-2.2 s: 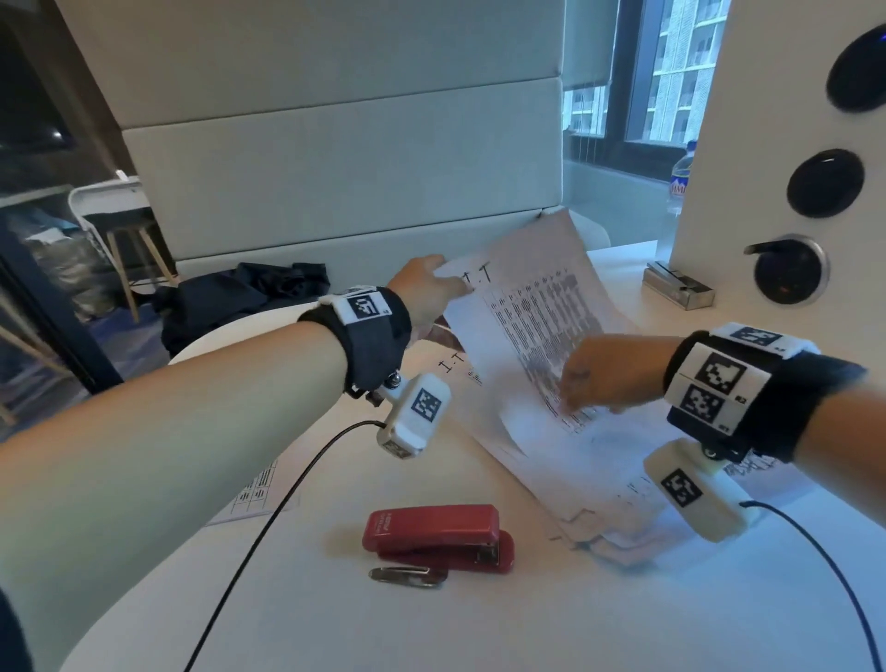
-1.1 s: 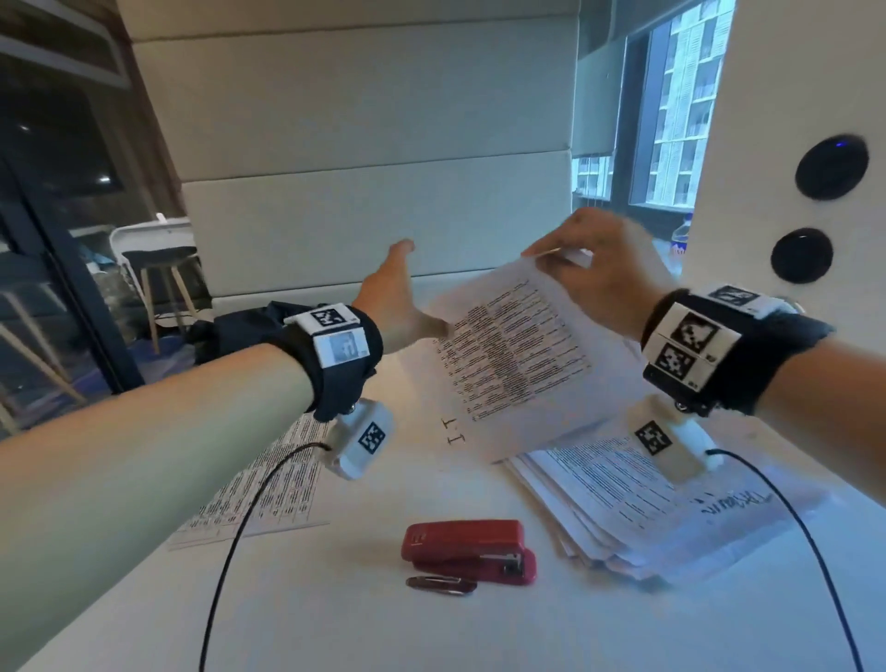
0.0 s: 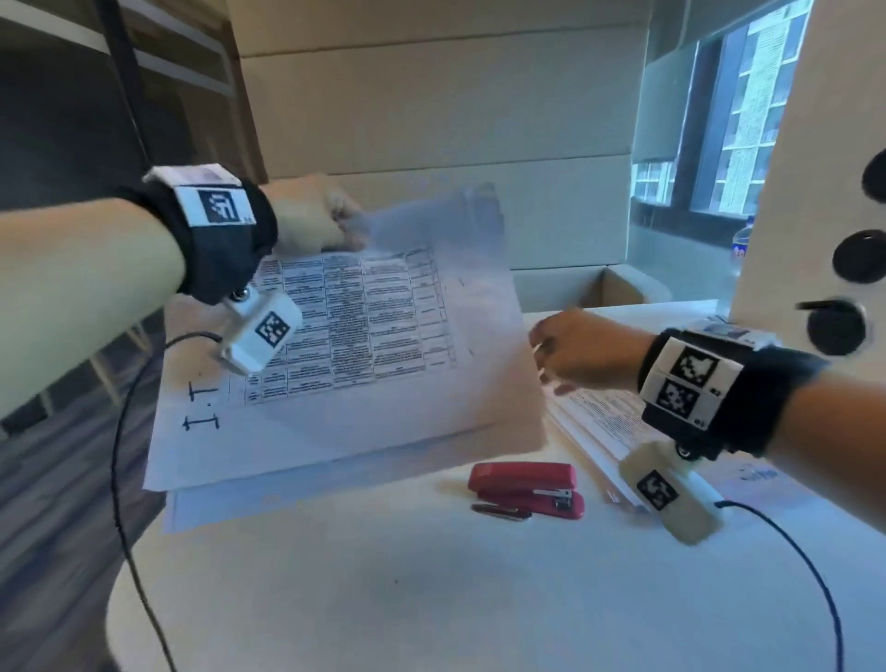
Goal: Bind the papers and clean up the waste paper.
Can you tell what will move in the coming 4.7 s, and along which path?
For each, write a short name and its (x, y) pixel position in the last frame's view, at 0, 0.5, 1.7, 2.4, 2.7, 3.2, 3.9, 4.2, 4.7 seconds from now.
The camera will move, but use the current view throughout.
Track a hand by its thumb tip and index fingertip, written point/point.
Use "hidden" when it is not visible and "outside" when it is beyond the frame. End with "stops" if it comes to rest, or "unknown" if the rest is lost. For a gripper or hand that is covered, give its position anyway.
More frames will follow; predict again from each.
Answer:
printed sheets marked I.T: (353, 339) (378, 538) (370, 598) stops
red stapler: (526, 489) (555, 479) (473, 531) (470, 532) (459, 539) (453, 546) (462, 561) (480, 539) (489, 532)
left hand: (372, 244)/(363, 256) (407, 452)/(388, 456) (456, 612)/(461, 477) (451, 615)/(463, 476) (451, 615)/(469, 487) (454, 618)/(473, 510) (459, 624)/(478, 503) (455, 617)/(466, 485) (456, 618)/(465, 490)
right hand: (542, 369)/(521, 359) (552, 476)/(559, 471) (470, 552)/(466, 525) (460, 553)/(430, 509) (447, 563)/(431, 513) (448, 562)/(457, 524) (456, 569)/(422, 544) (456, 566)/(438, 550) (444, 567)/(443, 541)

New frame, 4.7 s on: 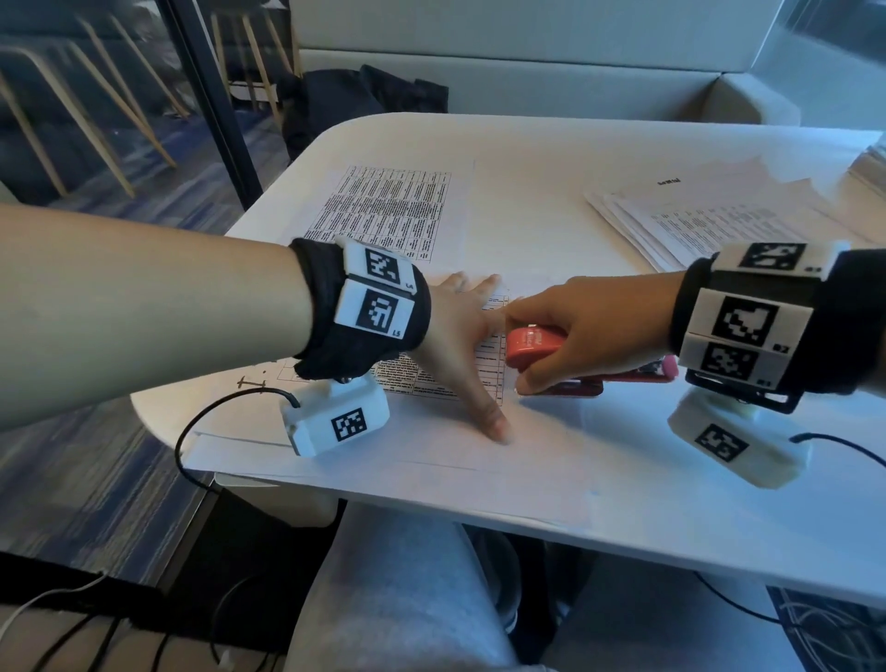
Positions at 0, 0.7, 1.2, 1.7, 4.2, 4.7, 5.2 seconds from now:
red stapler: (561, 358) (567, 340) (566, 345) (565, 346) hidden hidden hidden
left hand: (511, 436)/(526, 311) (505, 384)/(526, 366) (506, 377)/(534, 376) (507, 381)/(523, 380) unknown
right hand: (504, 386)/(503, 359) (547, 357)/(555, 342) (545, 368)/(556, 337) (542, 365)/(558, 336) unknown

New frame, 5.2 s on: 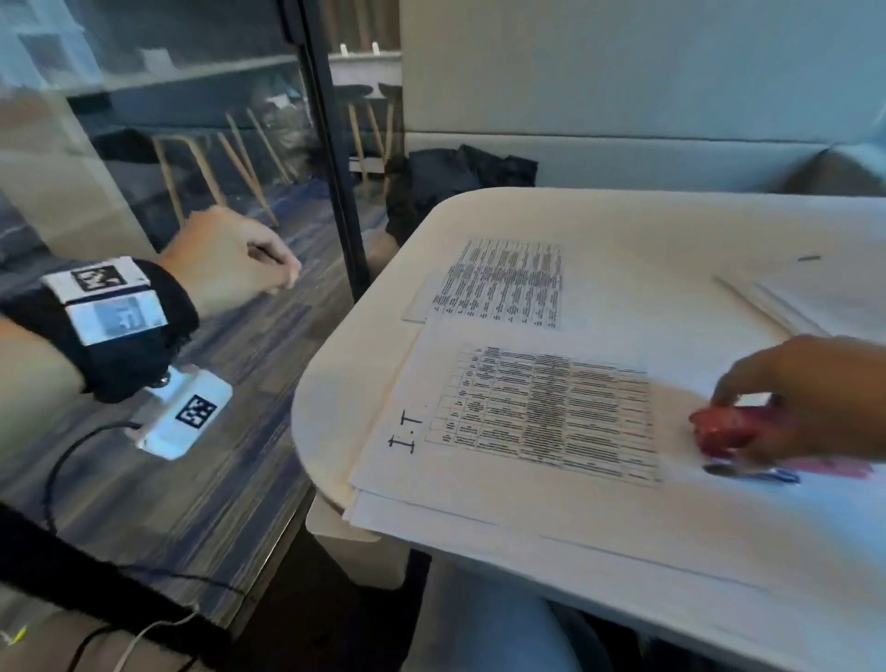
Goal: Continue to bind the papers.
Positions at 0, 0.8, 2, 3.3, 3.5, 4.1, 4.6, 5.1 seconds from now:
red stapler: hidden (759, 395) (676, 387) (742, 410) (747, 414) (717, 409) stops

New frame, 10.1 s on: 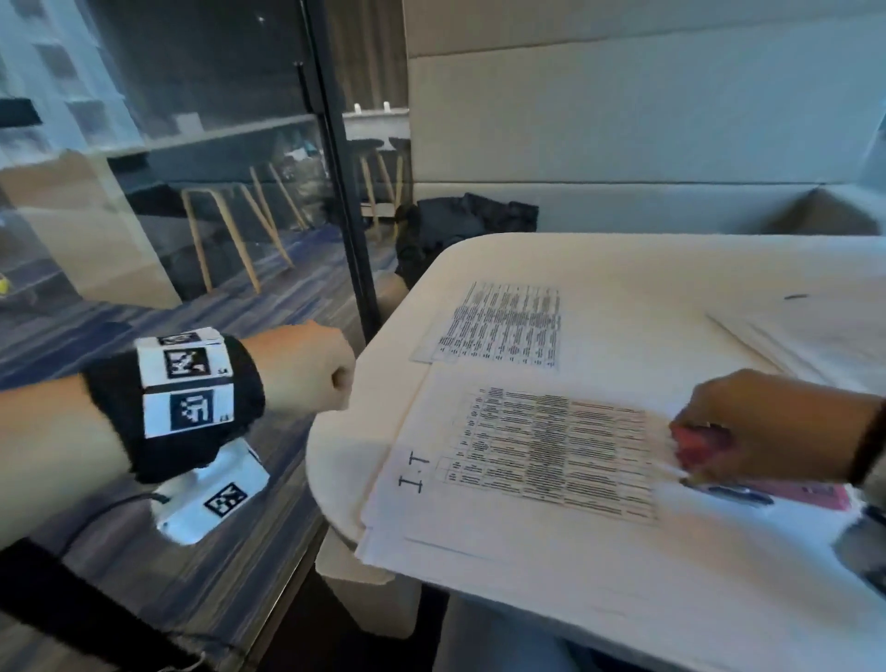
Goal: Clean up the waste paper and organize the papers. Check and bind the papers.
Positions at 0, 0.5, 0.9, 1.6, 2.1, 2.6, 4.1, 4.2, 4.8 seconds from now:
printed sheets marked I.T: (547, 471) (547, 471) (530, 475) (595, 393) (718, 243) (710, 316) (649, 311) (641, 317) (697, 329)
red stapler: hidden outside outside outside outside outside (853, 466) (854, 464) outside

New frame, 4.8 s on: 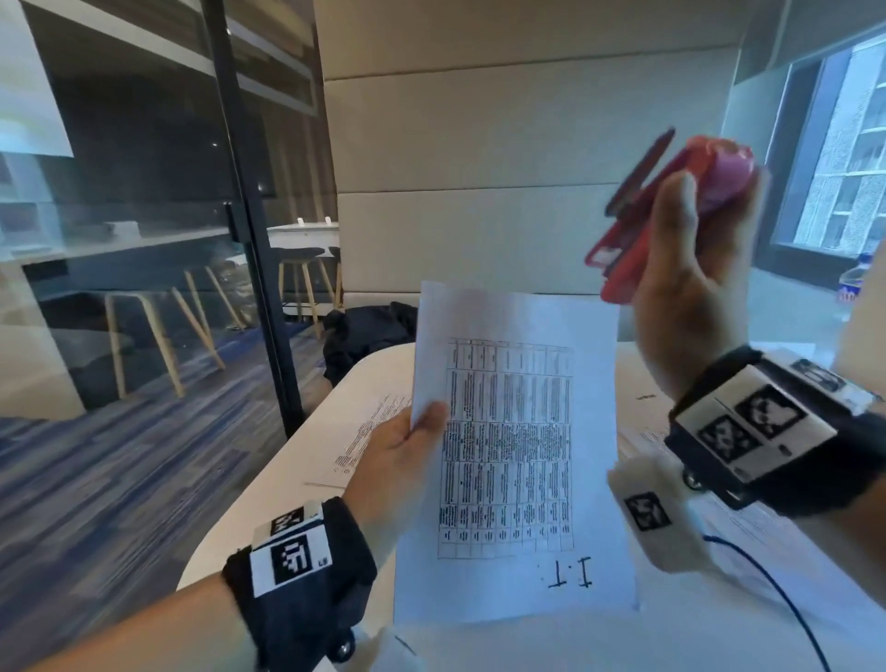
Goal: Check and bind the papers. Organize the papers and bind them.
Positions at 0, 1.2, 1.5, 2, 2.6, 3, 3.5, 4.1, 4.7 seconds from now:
printed sheets marked I.T: (509, 450) (495, 460) (414, 408) (411, 427) (434, 441) (452, 496) hidden hidden hidden
red stapler: (664, 215) (627, 249) (597, 444) (561, 563) (592, 569) stops
printed sheets marked Admin: (775, 554) (775, 554) (775, 554) (775, 554) (775, 554) (775, 554) (775, 554) outside outside
left hand: (441, 400)/(471, 400) (434, 381)/(450, 406) (370, 361)/(356, 369) (372, 404)/(351, 392) (446, 394)/(427, 368) (615, 424)/(609, 405) (670, 431)/(646, 418) (672, 400)/(677, 381) (683, 324)/(680, 393)
right hand: (683, 175)/(685, 171) (598, 195)/(614, 204) (560, 452)/(566, 404) (569, 599)/(551, 570) (582, 471)/(579, 447) (704, 502)/(711, 490) (738, 506)/(723, 494) (752, 531)/(743, 476) (745, 416)/(780, 444)

